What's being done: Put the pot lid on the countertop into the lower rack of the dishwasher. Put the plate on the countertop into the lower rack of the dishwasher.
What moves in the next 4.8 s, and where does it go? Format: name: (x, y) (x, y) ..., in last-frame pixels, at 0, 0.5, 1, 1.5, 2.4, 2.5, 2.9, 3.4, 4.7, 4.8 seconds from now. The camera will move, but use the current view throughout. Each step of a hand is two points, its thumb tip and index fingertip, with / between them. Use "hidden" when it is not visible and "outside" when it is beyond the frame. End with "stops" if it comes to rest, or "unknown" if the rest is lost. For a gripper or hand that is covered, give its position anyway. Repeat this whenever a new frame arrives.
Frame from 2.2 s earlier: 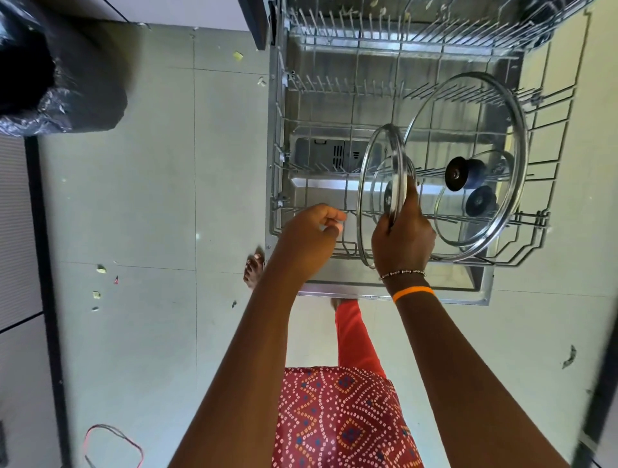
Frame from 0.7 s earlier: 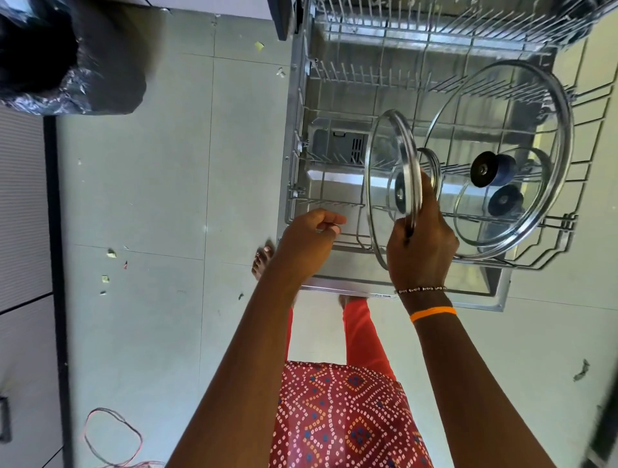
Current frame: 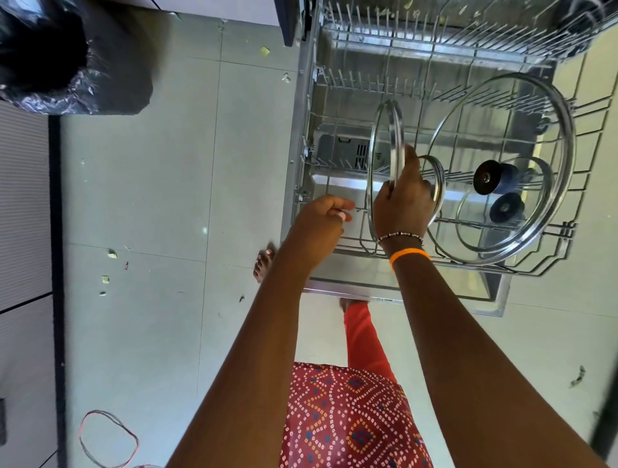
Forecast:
medium glass pot lid with black knob: (386, 166) (364, 158) (369, 167) (370, 160) stops
left hand: (336, 212)/(353, 204) (378, 180)/(352, 139) (375, 192)/(355, 130) (364, 192)/(357, 173) unknown
right hand: (396, 180)/(416, 137) (352, 207)/(383, 171) (365, 234)/(387, 173) (413, 199)/(401, 179) unknown

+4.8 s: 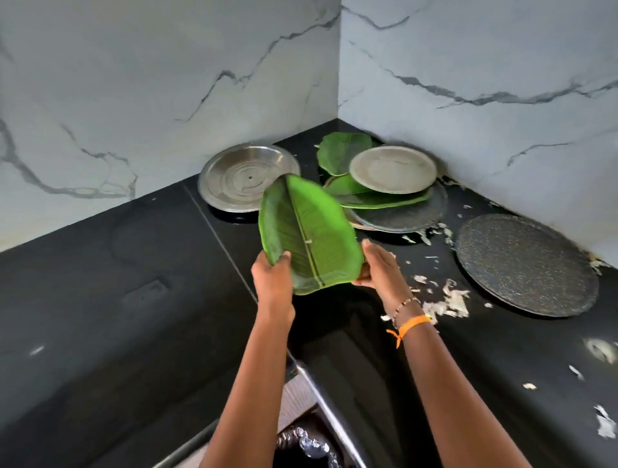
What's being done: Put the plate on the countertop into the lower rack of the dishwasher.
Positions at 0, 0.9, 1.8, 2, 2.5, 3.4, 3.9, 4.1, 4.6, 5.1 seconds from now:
round steel lid: (248, 178) (246, 176) outside hidden hidden outside outside outside outside outside
green leaf-shaped plate: (309, 234) (171, 231) (353, 466) outside outside outside outside outside outside outside
left hand: (286, 254)/(288, 244) (141, 246)/(149, 238) outside outside outside outside outside outside outside outside
right hand: (360, 244)/(348, 253) (253, 186)/(253, 190) outside unknown

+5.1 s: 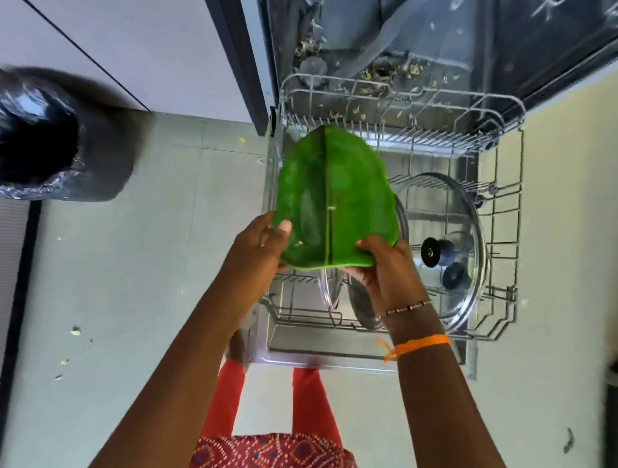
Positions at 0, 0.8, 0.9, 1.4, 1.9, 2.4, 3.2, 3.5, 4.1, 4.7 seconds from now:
green leaf-shaped plate: (334, 198) (351, 122) (351, 120) (337, 137) (333, 159) stops
left hand: (287, 224)/(293, 212) (295, 167)/(307, 161) (292, 169)/(305, 163) (290, 169)/(301, 164) (229, 198)/(240, 188) outside unknown
right hand: (355, 244)/(352, 226) (359, 162)/(364, 142) (357, 160)/(362, 143) (329, 179)/(339, 143) (266, 179)/(255, 176) outside unknown

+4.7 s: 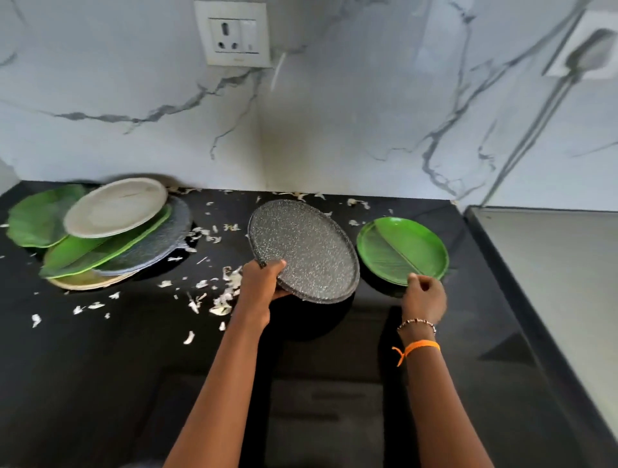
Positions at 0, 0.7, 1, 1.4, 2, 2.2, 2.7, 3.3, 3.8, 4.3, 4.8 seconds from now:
grey speckled plate: (304, 251) (318, 306) outside outside outside outside outside outside outside outside outside
round green plate: (402, 251) (429, 277) (476, 391) outside outside outside outside outside outside outside outside
left hand: (283, 262)/(284, 252) (286, 294)/(287, 285) (315, 431)/(318, 453) outside outside outside outside outside outside outside outside
right hand: (413, 275)/(410, 279) (461, 315)/(454, 308) (559, 459)/(538, 437) outside outside outside outside outside outside outside outside

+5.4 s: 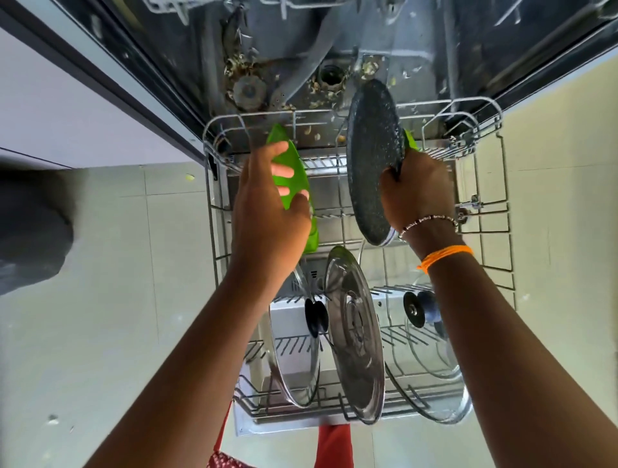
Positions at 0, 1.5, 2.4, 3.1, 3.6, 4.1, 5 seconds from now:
grey speckled plate: (375, 161) (370, 184) stops

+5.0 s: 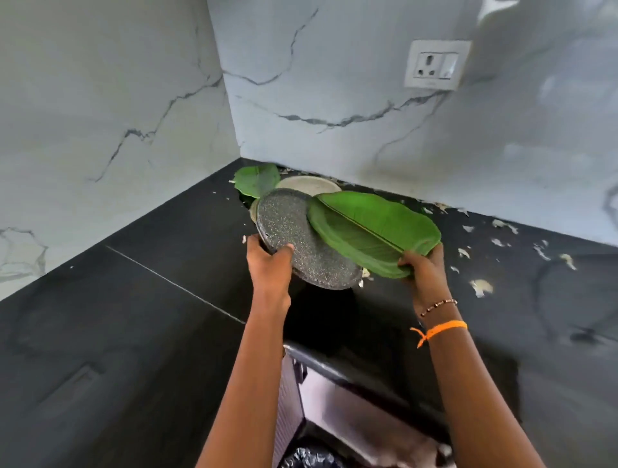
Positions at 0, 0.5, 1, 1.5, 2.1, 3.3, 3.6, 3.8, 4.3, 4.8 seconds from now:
grey speckled plate: (304, 241) (407, 440) outside hidden outside outside outside outside outside outside
green leaf-shaped plate: (373, 232) outside outside hidden outside outside outside stops
left hand: (290, 247)/(280, 234) (390, 434)/(385, 411) outside unknown
right hand: (402, 262)/(412, 237) outside unknown

